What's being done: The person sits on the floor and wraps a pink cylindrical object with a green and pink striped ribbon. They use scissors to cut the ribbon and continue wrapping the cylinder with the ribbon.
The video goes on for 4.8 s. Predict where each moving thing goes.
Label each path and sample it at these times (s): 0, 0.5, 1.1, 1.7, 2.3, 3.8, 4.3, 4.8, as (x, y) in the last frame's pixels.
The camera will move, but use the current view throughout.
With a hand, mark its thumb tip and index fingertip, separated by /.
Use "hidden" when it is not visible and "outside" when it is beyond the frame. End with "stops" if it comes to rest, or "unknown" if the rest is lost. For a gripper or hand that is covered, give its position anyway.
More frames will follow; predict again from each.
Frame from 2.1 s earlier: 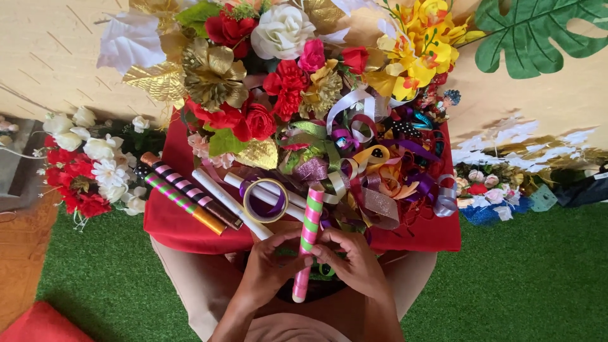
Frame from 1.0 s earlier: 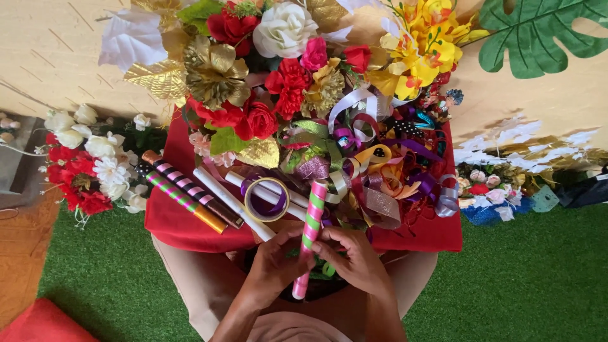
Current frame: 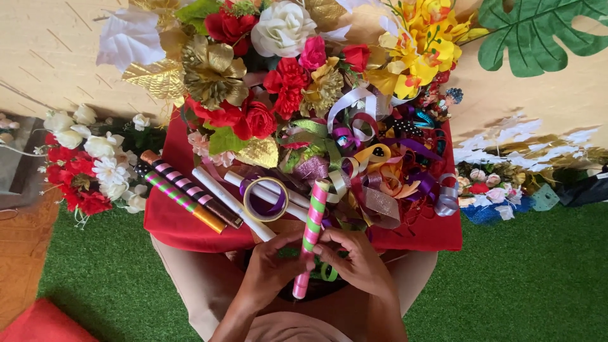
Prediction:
left hand: (314, 259)/(315, 233) (313, 262)/(316, 236) (316, 263)/(318, 233) (317, 265)/(319, 237) (317, 272)/(321, 241) (314, 261)/(312, 236) (319, 263)/(318, 233) (319, 265)/(319, 236)

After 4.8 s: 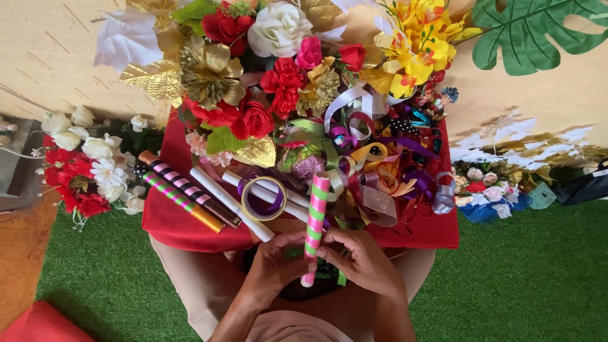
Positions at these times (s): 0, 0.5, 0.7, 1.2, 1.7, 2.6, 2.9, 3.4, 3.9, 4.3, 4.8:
pink tube wrapped with green ribbon: (314, 230) (310, 232) (309, 229) (310, 228) (308, 227) (304, 225) (299, 225) (297, 233) (296, 233) (292, 235) (289, 235)
left hand: (317, 263)/(316, 234) (315, 266)/(315, 235) (317, 269)/(315, 232) (314, 263)/(313, 235) (317, 262)/(314, 233) (315, 262)/(313, 231) (316, 258)/(314, 228) (308, 248)/(310, 234) stops

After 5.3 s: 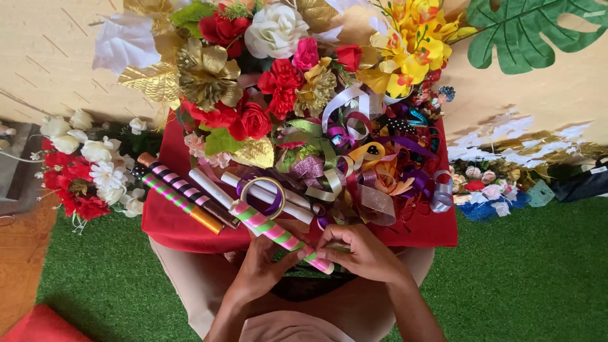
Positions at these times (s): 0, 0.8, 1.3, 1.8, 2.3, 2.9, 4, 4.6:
left hand: (307, 251)/(309, 244) (309, 250)/(312, 245) (310, 249)/(309, 244) (306, 254)/(307, 244) (313, 250)/(318, 247) (311, 254)/(307, 245) (319, 260)/(308, 243) (316, 254)/(308, 242)

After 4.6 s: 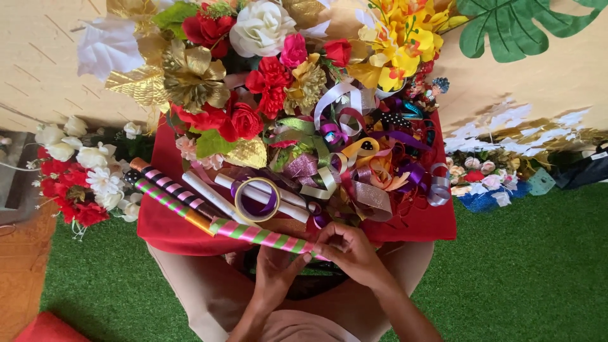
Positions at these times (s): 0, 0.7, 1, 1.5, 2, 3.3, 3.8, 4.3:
pink tube wrapped with green ribbon: (270, 239) (262, 245) (260, 246) (255, 250) (241, 260) (221, 249) (236, 231) (234, 244)
roll of yellowish tape: (257, 199) (257, 199) (257, 199) (257, 199) (257, 199) (280, 211) (267, 215) (262, 218)
left hand: (311, 255)/(302, 243) (306, 254)/(294, 240) (304, 254)/(291, 241) (306, 257)/(295, 241) (289, 260)/(283, 254) (259, 256)/(254, 224) (282, 240)/(280, 235) (282, 257)/(276, 244)
right hand: (314, 250)/(317, 248) (313, 249)/(310, 247) (315, 256)/(311, 245) (309, 255)/(310, 250) (291, 261)/(291, 255) (279, 250)/(277, 242) (281, 259)/(279, 261) (304, 228)/(294, 221)

